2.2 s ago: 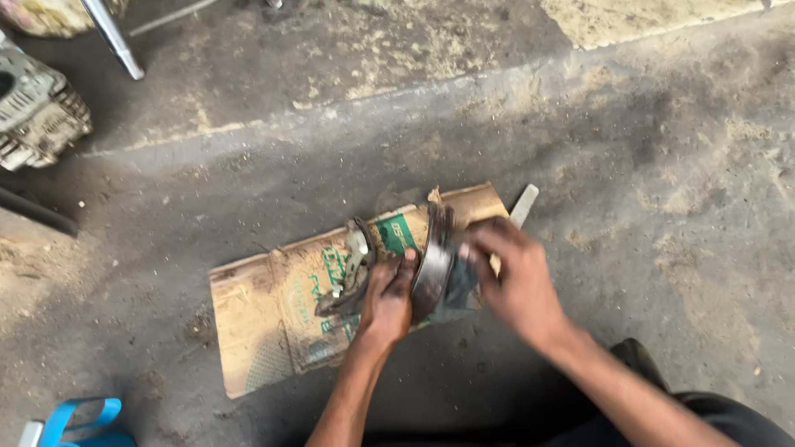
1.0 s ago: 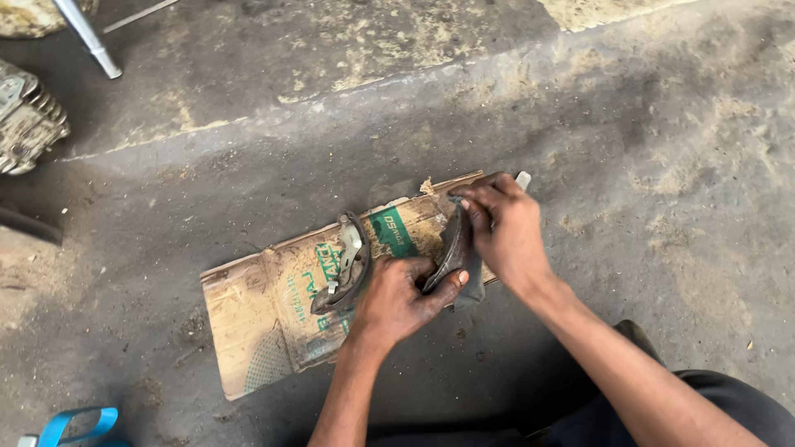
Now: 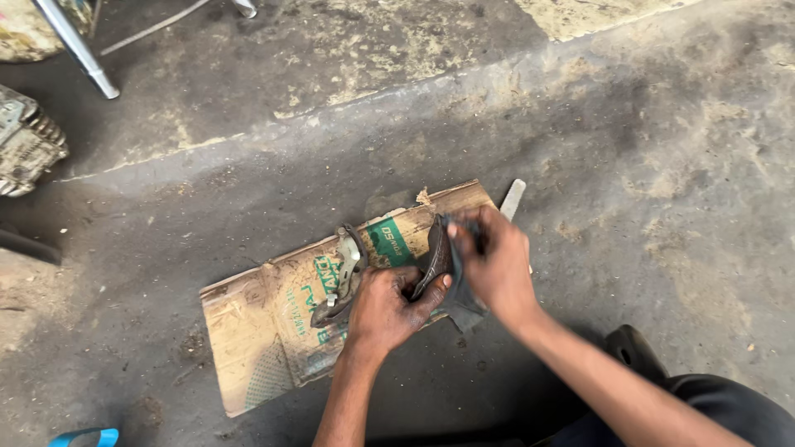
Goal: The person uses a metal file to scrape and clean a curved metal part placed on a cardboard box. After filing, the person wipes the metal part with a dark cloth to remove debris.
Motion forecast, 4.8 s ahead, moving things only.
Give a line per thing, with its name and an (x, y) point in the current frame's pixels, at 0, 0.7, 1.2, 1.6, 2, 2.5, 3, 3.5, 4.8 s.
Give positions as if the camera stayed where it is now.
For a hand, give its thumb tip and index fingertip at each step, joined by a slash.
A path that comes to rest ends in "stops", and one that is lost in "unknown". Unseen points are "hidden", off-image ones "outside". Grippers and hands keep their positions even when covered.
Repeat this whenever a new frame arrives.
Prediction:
curved metal brake shoe: (436, 255) (430, 247) (426, 260) (412, 253) (393, 251) (414, 246) (418, 252) (423, 250) (405, 257)
dark grey cloth: (463, 283) (454, 285) (452, 290) (434, 312) (421, 314) (428, 313) (433, 301) (436, 298) (404, 311)
left hand: (446, 282)/(420, 303) (436, 273)/(420, 294) (404, 248)/(411, 264) (389, 248)/(404, 273) (369, 244)/(388, 273) (396, 246)/(406, 266) (405, 257)/(416, 270) (408, 261)/(416, 270) (381, 248)/(394, 240)
right hand: (452, 226)/(459, 217) (456, 244)/(455, 237) (448, 240)/(449, 233) (437, 262)/(434, 254) (427, 288)/(417, 285) (425, 253)/(418, 242) (429, 256)/(423, 245) (432, 267)/(425, 260) (404, 334)/(391, 320)

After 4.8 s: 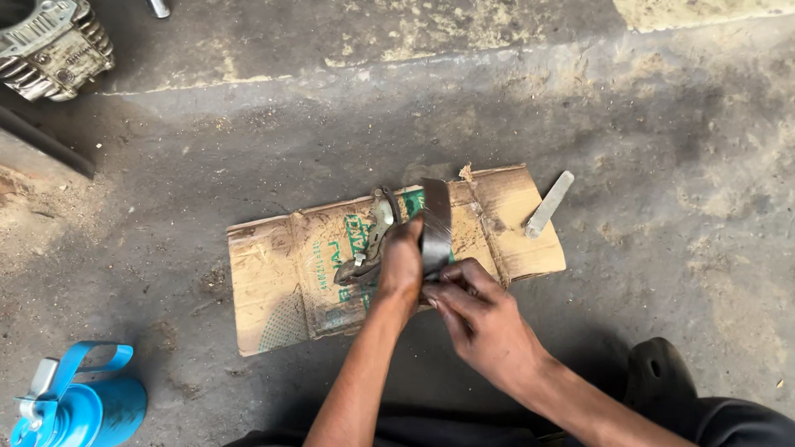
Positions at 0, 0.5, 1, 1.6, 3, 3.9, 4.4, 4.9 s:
curved metal brake shoe: (436, 231) (423, 229) (460, 235) (403, 236) (388, 233) (385, 242) (398, 238) (391, 232)
dark grey cloth: (437, 283) (430, 281) (466, 286) (432, 264) (435, 284) (455, 296) (455, 306) (448, 308)
left hand: (414, 218)/(427, 212) (400, 212)/(429, 218) (451, 226)/(468, 235) (369, 220)/(401, 213) (358, 227)/(379, 212) (363, 226)/(385, 215) (380, 226)/(408, 230) (374, 221)/(396, 219)
right hand: (434, 306)/(423, 290) (427, 298)/(422, 288) (480, 224)/(473, 216) (440, 287)/(428, 268) (438, 283)/(434, 277) (446, 254)/(442, 239) (437, 286)/(435, 276) (441, 275)/(434, 269)

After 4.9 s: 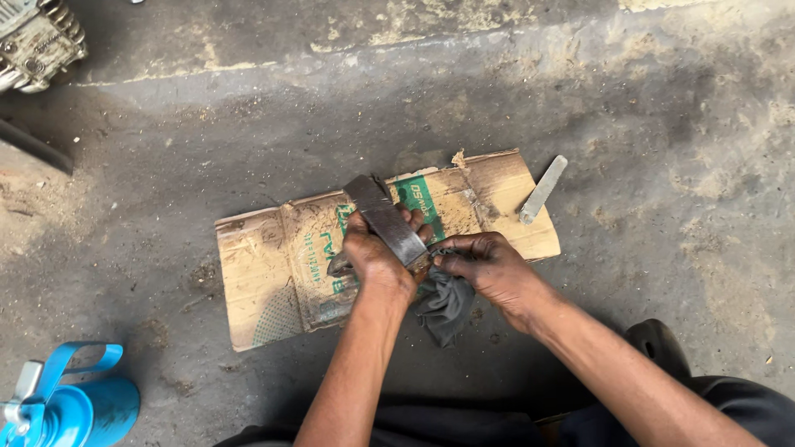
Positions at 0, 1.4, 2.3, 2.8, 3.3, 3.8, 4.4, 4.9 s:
curved metal brake shoe: (386, 222) (425, 201) (478, 262) (454, 247) (449, 246) (451, 246) (446, 252) (440, 248)
dark grey cloth: (446, 298) (462, 235) (491, 222) (500, 236) (477, 230) (467, 214) (447, 208) (446, 217)
left hand: (368, 212)/(391, 209) (448, 229)/(415, 193) (442, 190)/(474, 220) (438, 201)/(461, 204) (432, 195)/(455, 204) (435, 197)/(456, 196) (433, 209)/(455, 207) (430, 215)/(447, 201)
right hand: (438, 265)/(431, 258) (471, 213)/(466, 180) (473, 198)/(479, 193) (529, 188)/(530, 181) (491, 231)/(485, 200) (474, 265)/(477, 181) (451, 246)/(461, 177) (462, 234)/(454, 175)

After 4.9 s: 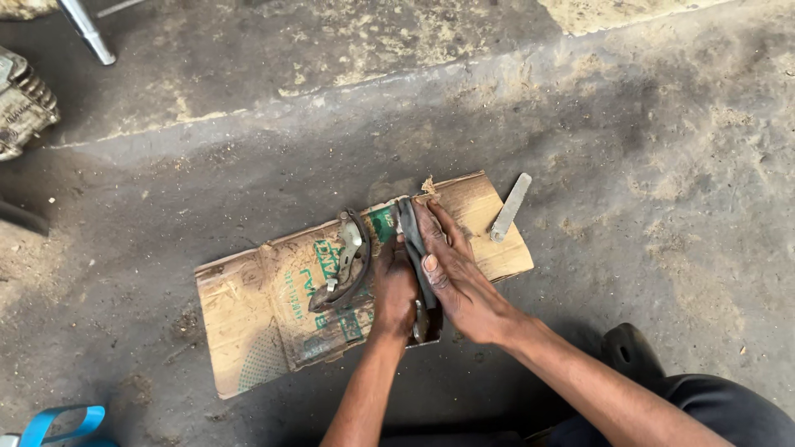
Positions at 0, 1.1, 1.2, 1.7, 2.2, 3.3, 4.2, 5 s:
curved metal brake shoe: (416, 273) (404, 268) (391, 261) (417, 273) (406, 275) (365, 256) (390, 254) (405, 258)
dark grey cloth: (414, 246) (417, 243) (412, 248) (407, 243) (403, 237) (391, 267) (449, 273) (420, 253)
left hand: (403, 242)/(419, 227) (389, 245)/(409, 235) (369, 240)/(393, 238) (392, 237)/(403, 231) (373, 236)/(402, 227) (328, 223)/(353, 218) (354, 217)/(365, 224) (375, 228)/(386, 212)
right hand: (428, 262)/(419, 204) (426, 277)/(409, 227) (429, 289)/(408, 246) (428, 265)/(409, 216) (427, 275)/(404, 218) (430, 300)/(400, 278) (458, 256)/(456, 245) (429, 245)/(426, 208)

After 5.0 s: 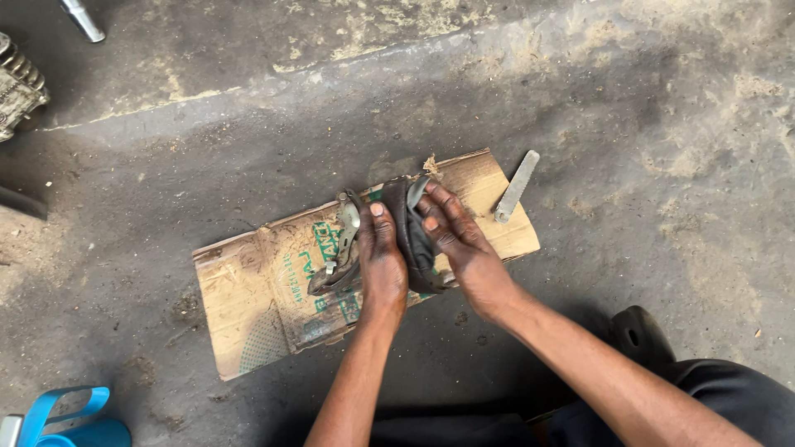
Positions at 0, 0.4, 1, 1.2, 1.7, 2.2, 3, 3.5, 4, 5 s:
curved metal brake shoe: (407, 238) (386, 232) (370, 230) (372, 233) (367, 238) (373, 242) (371, 242) (381, 247) stops
dark grey cloth: (422, 233) (399, 241) (389, 252) (400, 254) (411, 249) (406, 248) (407, 249) (391, 238) stops
left hand: (375, 208)/(388, 192) (344, 210)/(388, 208) (327, 206)/(364, 196) (328, 201)/(373, 203) (318, 200)/(361, 204) (319, 202)/(361, 207) (319, 207)/(358, 206) (344, 216)/(384, 217) (345, 213)/(383, 216) (343, 208)/(383, 211)
right hand: (431, 225)/(429, 187) (403, 276)/(400, 225) (410, 283)/(392, 246) (437, 290)/(398, 249) (454, 282)/(406, 249) (430, 275)/(410, 248) (431, 277)/(413, 264) (403, 265)/(396, 244) (404, 262)/(395, 236) (408, 259)/(404, 207)

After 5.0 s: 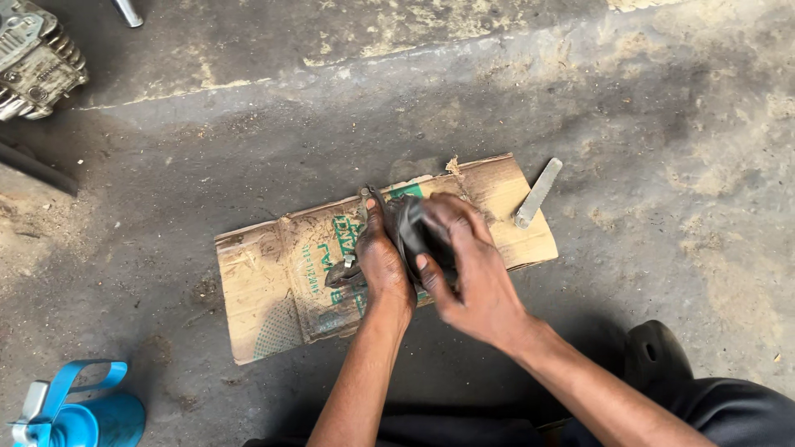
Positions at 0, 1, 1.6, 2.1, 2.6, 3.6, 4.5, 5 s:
curved metal brake shoe: (400, 238) (382, 239) (386, 242) (378, 241) (381, 251) (384, 250) (424, 255) (290, 224)
dark grey cloth: (416, 231) (417, 248) (425, 240) (417, 234) (432, 238) (452, 292) (413, 325) (539, 200)
left hand: (366, 204)/(404, 209) (338, 199)/(368, 202) (343, 208)/(376, 210) (334, 205)/(367, 212) (327, 207)/(358, 207) (357, 212)/(338, 200) (390, 190)/(385, 183) (270, 235)/(269, 218)
right hand: (430, 257)/(430, 206) (446, 288)/(416, 249) (472, 280)/(438, 250) (469, 279)/(440, 240) (472, 245)/(442, 219) (436, 301)/(436, 265) (426, 244)/(438, 231) (588, 121)/(584, 123)

